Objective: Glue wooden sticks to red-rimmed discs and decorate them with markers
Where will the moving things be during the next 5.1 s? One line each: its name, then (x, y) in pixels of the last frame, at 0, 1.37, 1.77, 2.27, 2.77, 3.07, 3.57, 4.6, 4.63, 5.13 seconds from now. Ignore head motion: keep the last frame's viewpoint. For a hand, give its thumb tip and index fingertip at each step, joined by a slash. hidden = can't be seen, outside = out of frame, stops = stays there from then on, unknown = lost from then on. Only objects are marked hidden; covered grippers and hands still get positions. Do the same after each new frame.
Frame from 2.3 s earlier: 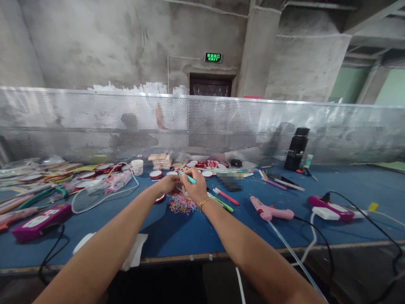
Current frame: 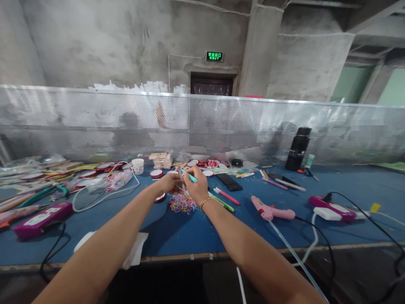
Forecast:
turquoise marker: (190, 176) (186, 176) (180, 175) (180, 173) (181, 173) (180, 172) (183, 170) (186, 170) stops
crossed wooden sticks: (182, 178) (180, 177) (179, 175) (177, 174) (178, 174) (177, 172) (179, 169) stops
left hand: (190, 184)/(187, 184) (186, 176)/(184, 180) (182, 174)/(180, 176) (179, 171)/(182, 172) (180, 173)/(184, 173) (179, 172)/(184, 172) (182, 170)/(186, 170) (186, 170)/(189, 170) stops
right hand: (186, 172)/(186, 175) (185, 176)/(184, 172) (183, 182)/(179, 171) (219, 180)/(229, 179) (220, 181)/(230, 179) (220, 181)/(231, 180) (231, 173)/(233, 177) (223, 180)/(233, 179) (223, 180)/(233, 179) (227, 178)/(235, 182)

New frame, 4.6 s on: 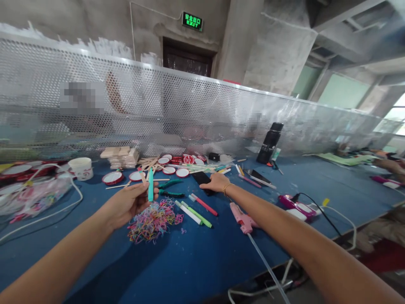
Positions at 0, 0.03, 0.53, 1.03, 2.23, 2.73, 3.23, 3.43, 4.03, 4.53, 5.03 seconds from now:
turquoise marker: (151, 185) (151, 185) (151, 185) (156, 189) (153, 190) (154, 192) (169, 183) (172, 185) (162, 206) (161, 210) (163, 207)
crossed wooden sticks: (145, 182) (145, 182) (145, 182) (150, 185) (146, 187) (148, 185) (146, 190) (147, 197) (148, 207) stops
left hand: (150, 185)/(156, 183) (150, 185)/(156, 183) (150, 186)/(156, 185) (155, 189)/(160, 190) (153, 189)/(154, 190) (154, 193)/(155, 193) (150, 186)/(154, 187) (153, 196)/(157, 201) (158, 208)/(155, 216) (157, 209)/(152, 219) (157, 209)/(154, 215)
right hand: (200, 186)/(210, 182) (199, 186)/(210, 181) (204, 183)/(212, 186) (215, 184)/(208, 183) (161, 204)/(150, 180) (156, 206)/(148, 183) (162, 193)/(157, 178) (167, 187)/(165, 178) (158, 205)/(158, 203) stops

